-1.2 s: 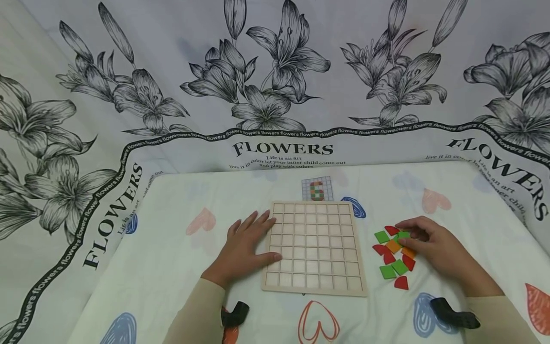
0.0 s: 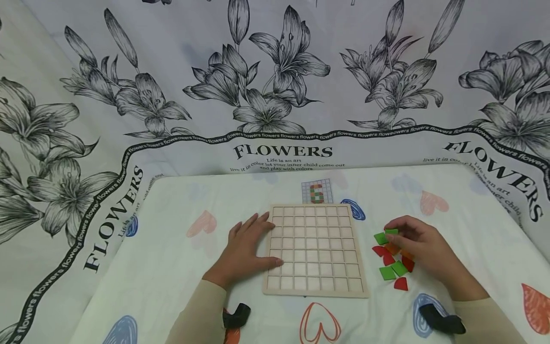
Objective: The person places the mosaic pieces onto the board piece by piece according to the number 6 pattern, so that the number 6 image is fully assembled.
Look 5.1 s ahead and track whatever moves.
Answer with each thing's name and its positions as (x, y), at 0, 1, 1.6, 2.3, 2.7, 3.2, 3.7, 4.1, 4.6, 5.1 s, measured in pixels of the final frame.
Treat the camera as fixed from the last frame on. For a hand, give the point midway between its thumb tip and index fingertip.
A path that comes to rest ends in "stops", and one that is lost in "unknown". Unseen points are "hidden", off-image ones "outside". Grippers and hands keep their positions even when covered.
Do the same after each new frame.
green square mosaic tile: (391, 232) (327, 210) (313, 207) (309, 220) stops
right hand: (384, 233) (320, 209) (307, 205) (303, 219) (304, 216) (304, 210) (311, 200) (308, 196) (326, 190) (349, 193)

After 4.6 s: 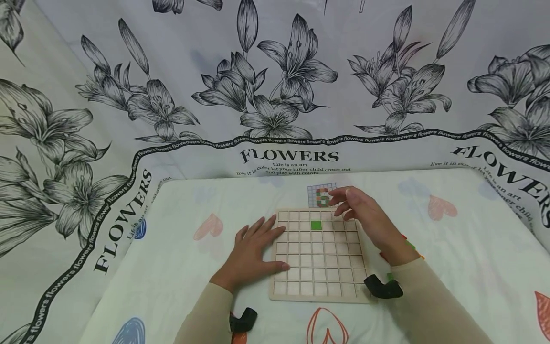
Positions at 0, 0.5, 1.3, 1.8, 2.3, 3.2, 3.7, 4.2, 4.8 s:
red quarter-circle mosaic tile: (398, 237) (398, 237) (398, 237) (398, 237) (399, 236) (400, 230) (397, 232) (392, 229) (371, 236)
right hand: (333, 195) (355, 198) (392, 212) (397, 222) (392, 233) (394, 230) (395, 229) (390, 226) (368, 231)

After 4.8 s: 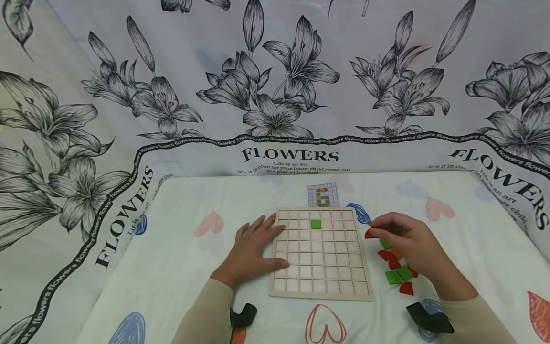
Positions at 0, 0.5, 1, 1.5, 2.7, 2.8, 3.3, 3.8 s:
red quarter-circle mosaic tile: (370, 234) (349, 231) (325, 223) (313, 217) (305, 225) stops
right hand: (367, 230) (345, 227) (320, 221) (307, 217) (298, 219) (298, 219) (297, 209) (308, 194)

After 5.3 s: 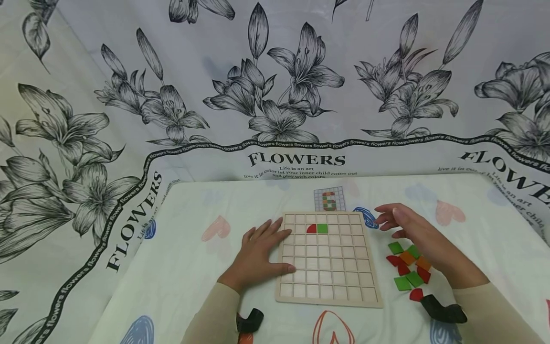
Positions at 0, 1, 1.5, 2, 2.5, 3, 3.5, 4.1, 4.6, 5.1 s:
green square mosaic tile: (395, 247) (395, 247) (396, 246) (398, 245) (401, 244) (400, 242) (396, 241) (388, 239) (379, 245) (371, 248)
right hand: (379, 212) (388, 241) (389, 248) (389, 247) (390, 245) (392, 241) (391, 240) (384, 238) (375, 245) (367, 247)

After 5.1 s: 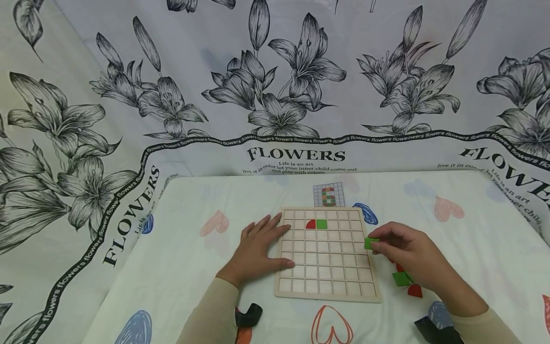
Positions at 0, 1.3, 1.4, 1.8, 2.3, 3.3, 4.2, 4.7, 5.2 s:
green square mosaic tile: (371, 244) (328, 237) (323, 238) (311, 235) stops
right hand: (367, 243) (323, 237) (317, 237) (305, 235) (303, 233) (303, 231) (318, 207) (341, 205) (366, 210)

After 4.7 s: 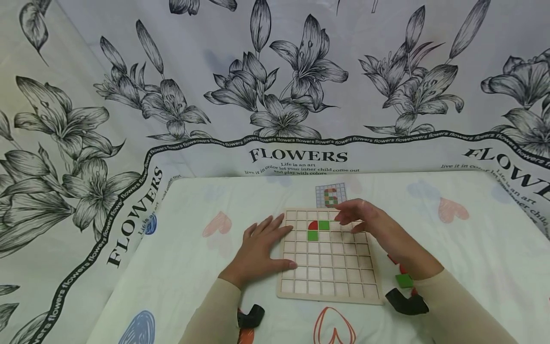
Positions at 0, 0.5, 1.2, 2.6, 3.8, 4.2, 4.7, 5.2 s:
red quarter-circle mosaic tile: (393, 259) (393, 259) (393, 259) (398, 250) (399, 237) (390, 240) (379, 232) (357, 220)
right hand: (343, 206) (368, 212) (384, 233) (391, 250) (394, 237) (386, 240) (375, 232) (352, 221)

